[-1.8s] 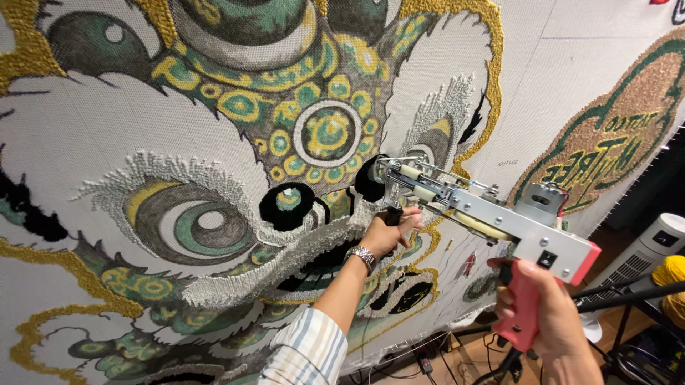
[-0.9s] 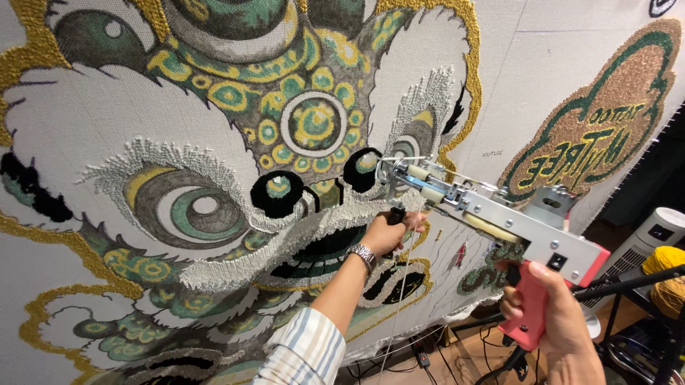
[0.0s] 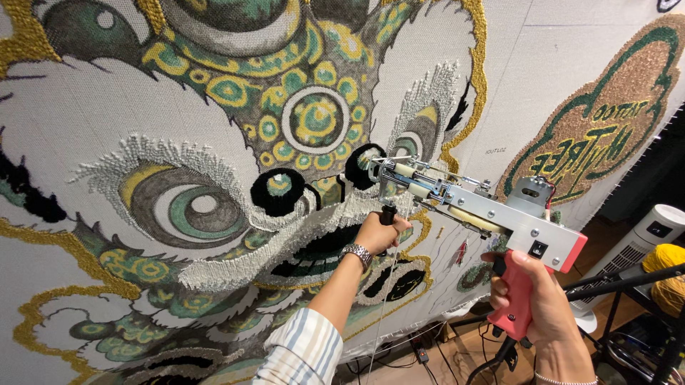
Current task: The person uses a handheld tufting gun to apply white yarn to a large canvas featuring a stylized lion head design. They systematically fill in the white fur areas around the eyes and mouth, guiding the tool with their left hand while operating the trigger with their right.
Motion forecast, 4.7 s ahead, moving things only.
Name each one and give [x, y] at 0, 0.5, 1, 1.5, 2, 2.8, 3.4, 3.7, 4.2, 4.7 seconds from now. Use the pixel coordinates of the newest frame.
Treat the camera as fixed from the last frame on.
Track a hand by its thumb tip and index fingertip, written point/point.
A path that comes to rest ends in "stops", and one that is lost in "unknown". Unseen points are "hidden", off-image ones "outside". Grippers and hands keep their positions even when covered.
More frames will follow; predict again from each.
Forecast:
silver and pink tufting gun: [495, 216] [476, 206] [456, 202] [459, 198] [464, 198] [500, 210] [509, 221] [499, 216] [494, 213] [475, 200]
white yarn strand: [386, 289] [386, 277] [375, 260] [376, 257] [386, 260] [392, 284] [406, 292] [395, 290] [397, 288] [388, 275]
left hand: [409, 224]/[406, 230] [403, 209]/[398, 216] [387, 197]/[385, 202] [390, 192]/[389, 191] [392, 190]/[391, 190] [419, 209]/[416, 216] [419, 219]/[421, 218] [414, 218]/[417, 222] [411, 217]/[413, 221] [402, 201]/[398, 204]
right hand: [519, 255]/[507, 255] [490, 244]/[484, 247] [459, 235]/[455, 244] [462, 229]/[455, 245] [467, 231]/[460, 243] [528, 254]/[515, 256] [535, 265]/[524, 266] [520, 255]/[501, 261] [518, 251]/[508, 248] [486, 236]/[484, 243]

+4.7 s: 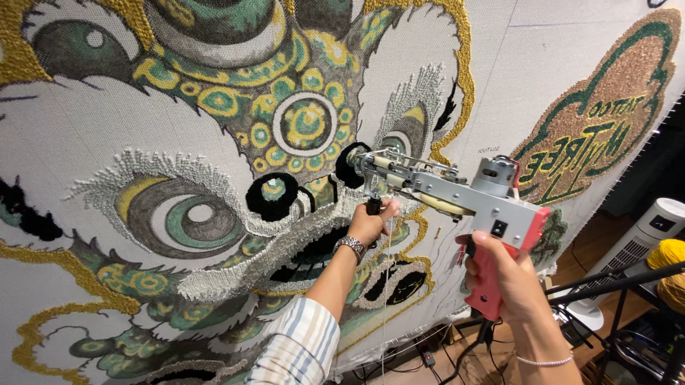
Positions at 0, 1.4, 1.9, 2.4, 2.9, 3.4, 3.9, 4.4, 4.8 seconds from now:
silver and pink tufting gun: [468, 200] [450, 194] [463, 197] [513, 215] [491, 216] [484, 214] [462, 200] [450, 196] [450, 194]
white yarn strand: [386, 278] [371, 256] [378, 265] [406, 296] [401, 293] [394, 295] [391, 277] [385, 264] [403, 261]
left hand: [397, 204]/[394, 206] [382, 187]/[382, 192] [395, 196]/[388, 185] [424, 218]/[421, 222] [410, 221]/[409, 223] [405, 222]/[405, 225] [394, 206]/[391, 207] [383, 194]/[381, 193] [384, 189]/[382, 188]
right hand: [478, 236]/[477, 243] [453, 228]/[450, 239] [474, 235]/[466, 246] [542, 261]/[507, 259] [516, 257]/[506, 258] [507, 251]/[496, 251] [474, 238]/[465, 244] [455, 229]/[454, 235] [456, 226]/[455, 235]

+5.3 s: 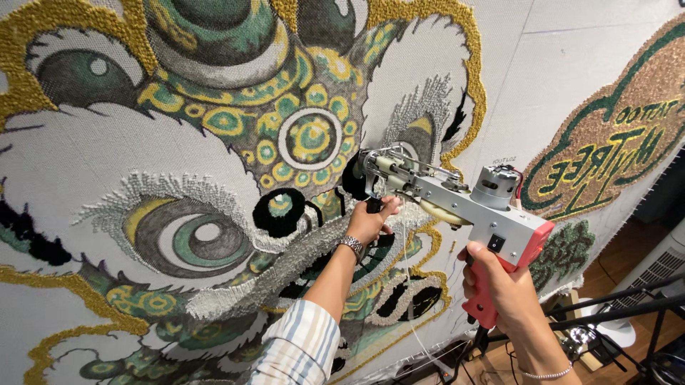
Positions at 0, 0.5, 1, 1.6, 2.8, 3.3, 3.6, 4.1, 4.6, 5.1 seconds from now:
silver and pink tufting gun: [467, 210] [496, 217] [530, 231] [502, 226] [483, 214] [462, 208] [464, 208] [466, 206] [473, 210] [522, 228]
white yarn strand: [409, 278] [424, 294] [434, 307] [414, 307] [415, 295] [408, 280] [429, 277] [426, 272] [445, 273] [452, 298]
left hand: [396, 201]/[397, 205] [419, 218]/[422, 211] [435, 231]/[435, 230] [417, 233]/[419, 237] [410, 220]/[409, 220] [395, 207]/[396, 207] [395, 202]/[395, 207] [396, 199]/[396, 203] [405, 205]/[400, 198] [439, 231]/[440, 227]
right hand: [475, 246]/[471, 254] [521, 262]/[503, 259] [563, 283]/[528, 280] [527, 268]/[509, 271] [499, 252]/[492, 257] [467, 247]/[465, 259] [471, 244]/[466, 255] [474, 246]/[470, 255] [484, 249]/[478, 255] [552, 273]/[531, 268]

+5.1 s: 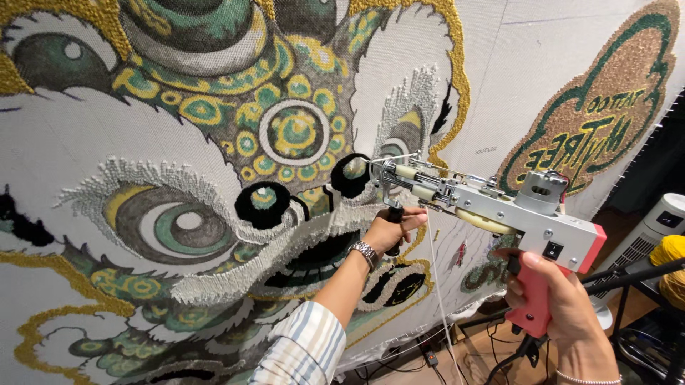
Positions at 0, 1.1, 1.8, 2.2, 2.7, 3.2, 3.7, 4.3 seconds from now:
silver and pink tufting gun: [503, 214] [524, 228] [500, 215] [500, 214] [497, 211] [490, 208] [530, 235] [551, 250]
white yarn strand: [437, 283] [434, 296] [434, 289] [430, 295] [416, 292] [424, 293] [438, 310] [455, 357]
left hand: [424, 219]/[425, 215] [438, 226]/[439, 230] [424, 223]/[422, 223] [420, 223]/[421, 224] [419, 227]/[417, 230] [417, 221]/[417, 221] [441, 241]/[441, 238] [455, 258]/[461, 258]
right hand: [530, 256]/[512, 252] [552, 272]/[527, 264] [530, 257]/[500, 261] [526, 256]/[499, 261] [520, 252]/[497, 256] [513, 246]/[502, 244] [584, 280]/[539, 276] [449, 343]/[440, 320]

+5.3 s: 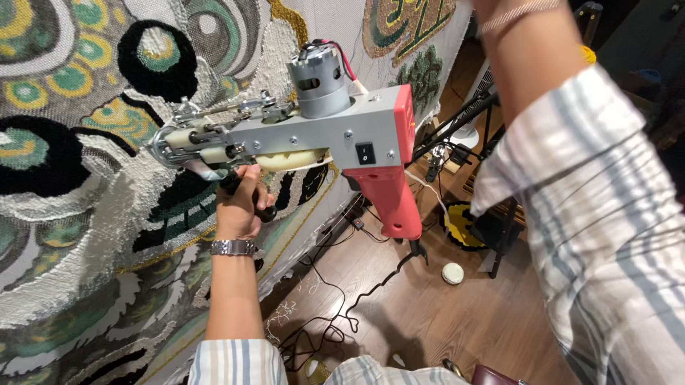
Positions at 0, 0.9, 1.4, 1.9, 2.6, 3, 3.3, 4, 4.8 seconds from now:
silver and pink tufting gun: [305, 137] [348, 138] [357, 148] [363, 157] [385, 149] [375, 111] [367, 98] [356, 87] [353, 82]
white yarn strand: [426, 187] [282, 243] [277, 120] [259, 145] [299, 235] [294, 250] [282, 227] [280, 214] [278, 208]
left hand: [254, 166]/[257, 172] [274, 168]/[274, 172] [306, 172]/[309, 167] [316, 179]/[317, 175] [305, 171]/[308, 165] [294, 151]/[299, 144] [282, 138]/[284, 130] [265, 129]/[262, 128] [260, 125]/[257, 124]
right hand: outside/[450, 1] [432, 144]/[390, 132] [296, 114]/[294, 89] [262, 144]/[271, 142] [407, 62]/[411, 48] [441, 135]/[407, 142] [398, 136]/[387, 145] [375, 130]/[376, 130] [365, 124]/[364, 133]

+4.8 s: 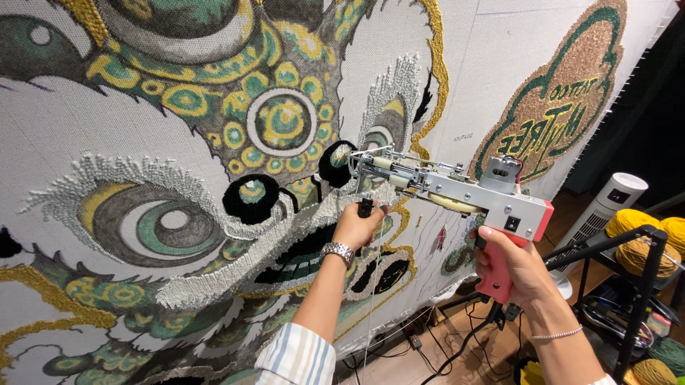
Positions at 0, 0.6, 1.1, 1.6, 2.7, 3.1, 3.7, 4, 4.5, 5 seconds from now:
silver and pink tufting gun: [471, 197] [431, 183] [418, 179] [420, 177] [488, 198] [471, 194] [462, 190] [445, 182] [427, 179] [428, 180]
white yarn strand: [377, 278] [364, 266] [347, 251] [352, 244] [381, 271] [380, 273] [377, 270] [375, 257] [367, 227] [362, 237]
left hand: [383, 210]/[377, 208] [361, 193]/[358, 201] [350, 181]/[350, 193] [349, 176]/[348, 188] [399, 198]/[401, 200] [389, 203]/[393, 204] [385, 200]/[385, 204] [381, 188]/[378, 190] [368, 180]/[364, 181] [369, 178]/[364, 179]
right hand: [482, 230]/[475, 237] [441, 218]/[447, 222] [423, 216]/[427, 223] [423, 213]/[426, 223] [507, 231]/[479, 236] [489, 231]/[470, 237] [478, 223]/[467, 227] [454, 215]/[453, 221] [429, 213]/[431, 222] [430, 212]/[431, 221]

